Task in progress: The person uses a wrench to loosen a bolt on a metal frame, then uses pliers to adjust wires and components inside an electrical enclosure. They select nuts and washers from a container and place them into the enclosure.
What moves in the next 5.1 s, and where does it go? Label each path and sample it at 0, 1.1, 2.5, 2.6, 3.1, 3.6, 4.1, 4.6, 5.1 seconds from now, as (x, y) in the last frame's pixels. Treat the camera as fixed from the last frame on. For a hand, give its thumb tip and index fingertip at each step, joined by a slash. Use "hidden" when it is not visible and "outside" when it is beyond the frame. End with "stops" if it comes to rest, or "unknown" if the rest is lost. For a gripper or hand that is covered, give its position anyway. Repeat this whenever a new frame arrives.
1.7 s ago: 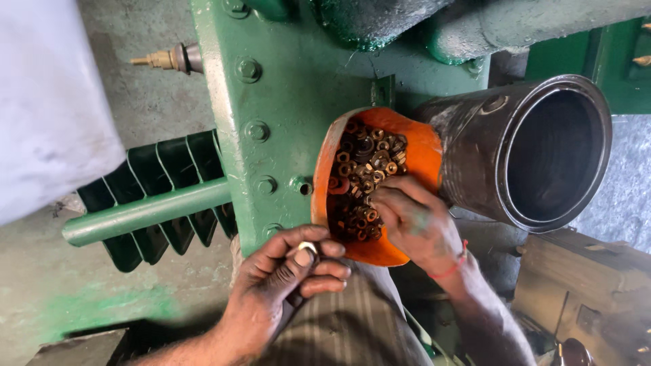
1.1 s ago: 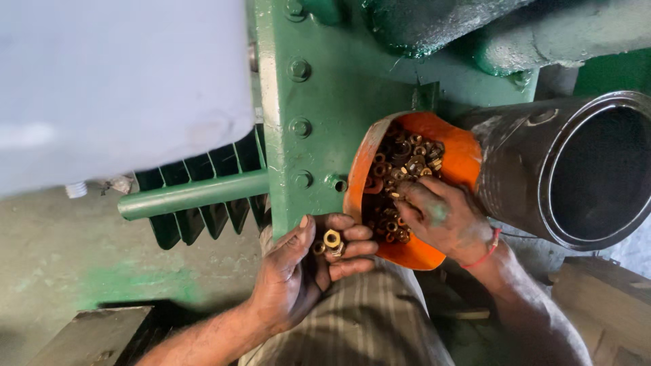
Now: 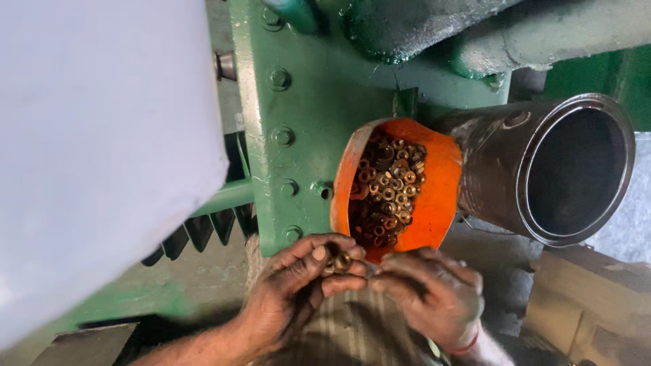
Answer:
handful of brass nuts: (339, 263) (316, 247) (314, 265) (308, 263) (282, 246) (283, 242) (270, 237) (281, 236) (276, 239)
left hand: (315, 250)/(346, 245) (300, 235)/(323, 238) (297, 242)/(317, 257) (291, 240)/(310, 254) (259, 226)/(284, 236) (264, 221)/(287, 231) (250, 217)/(275, 225) (262, 218)/(284, 225) (255, 220)/(279, 228)
right hand: (378, 268)/(390, 249) (421, 217)/(410, 206) (385, 186)/(389, 165) (381, 180)/(383, 159) (400, 211)/(403, 201) (372, 184)/(368, 161) (393, 217)/(391, 202) (405, 228)/(390, 215) (426, 240)/(430, 229)

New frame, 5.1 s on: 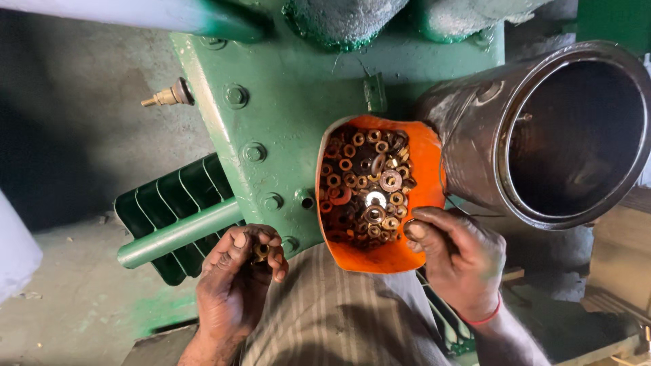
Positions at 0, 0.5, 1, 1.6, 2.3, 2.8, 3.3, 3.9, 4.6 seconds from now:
right hand: (416, 228)/(420, 215) (365, 233)/(363, 217) (372, 237)/(368, 223) (373, 213)/(368, 198) (376, 210)/(377, 195) (360, 192)/(358, 180) (375, 203)/(372, 191) (382, 199)/(375, 188) (364, 224)/(364, 184)

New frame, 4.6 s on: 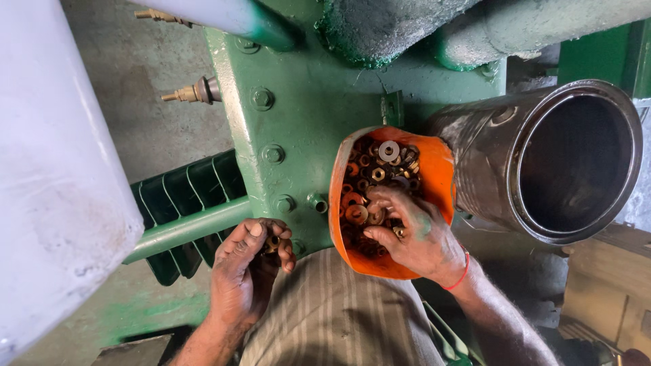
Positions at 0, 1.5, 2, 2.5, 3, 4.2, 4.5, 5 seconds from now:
stack of flat metal washers: hidden hidden (392, 222) hidden hidden hidden (401, 212) (411, 225)
right hand: (369, 232)/(372, 194) (364, 175)/(356, 160) (405, 218)/(391, 218) (382, 184)/(379, 167) (369, 167)/(367, 149) (370, 190)/(374, 181) (390, 216)/(400, 207) (408, 226)/(412, 209)

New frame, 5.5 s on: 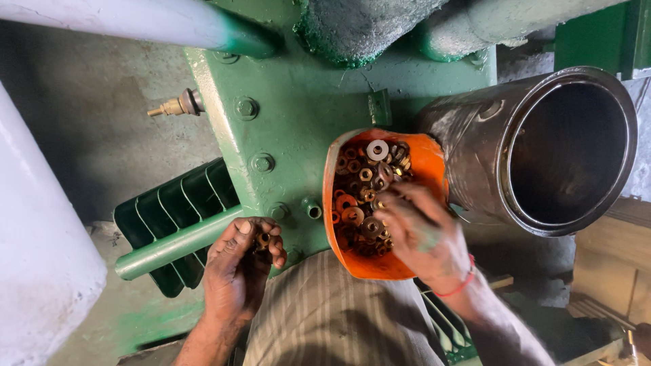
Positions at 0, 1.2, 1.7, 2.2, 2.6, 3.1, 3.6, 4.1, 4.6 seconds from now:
handful of brass nuts: (260, 240) (274, 258) (389, 298) (588, 294) outside outside outside outside outside
stack of flat metal washers: hidden (419, 259) (454, 276) (569, 308) (610, 316) outside outside outside outside
left hand: (242, 225)/(265, 228) (254, 249)/(277, 247) (372, 302)/(390, 271) (585, 271)/(595, 277) outside outside outside outside outside
right hand: (378, 214)/(378, 196) (481, 249)/(414, 225) (467, 284)/(444, 257) (577, 309)/(568, 294) (621, 323)/(613, 307) outside outside outside outside

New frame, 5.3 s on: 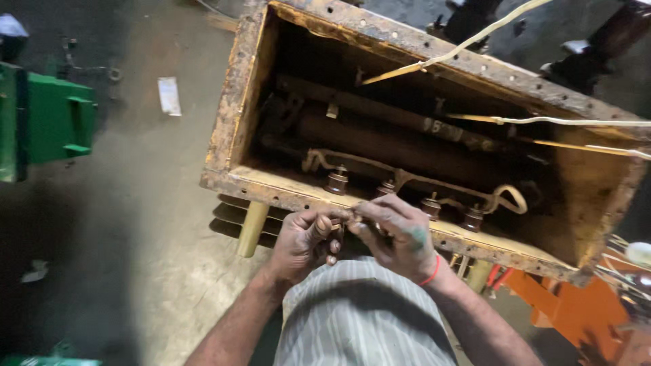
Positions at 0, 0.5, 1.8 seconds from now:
handful of brass nuts: (334, 228) (352, 252) hidden
stack of flat metal washers: (355, 217) (373, 234) (352, 165)
left hand: (323, 219)/(343, 217) (356, 240)/(367, 243) (320, 177)/(322, 174)
right hand: (357, 225)/(358, 208) (366, 259)/(362, 236) (347, 159)/(343, 151)

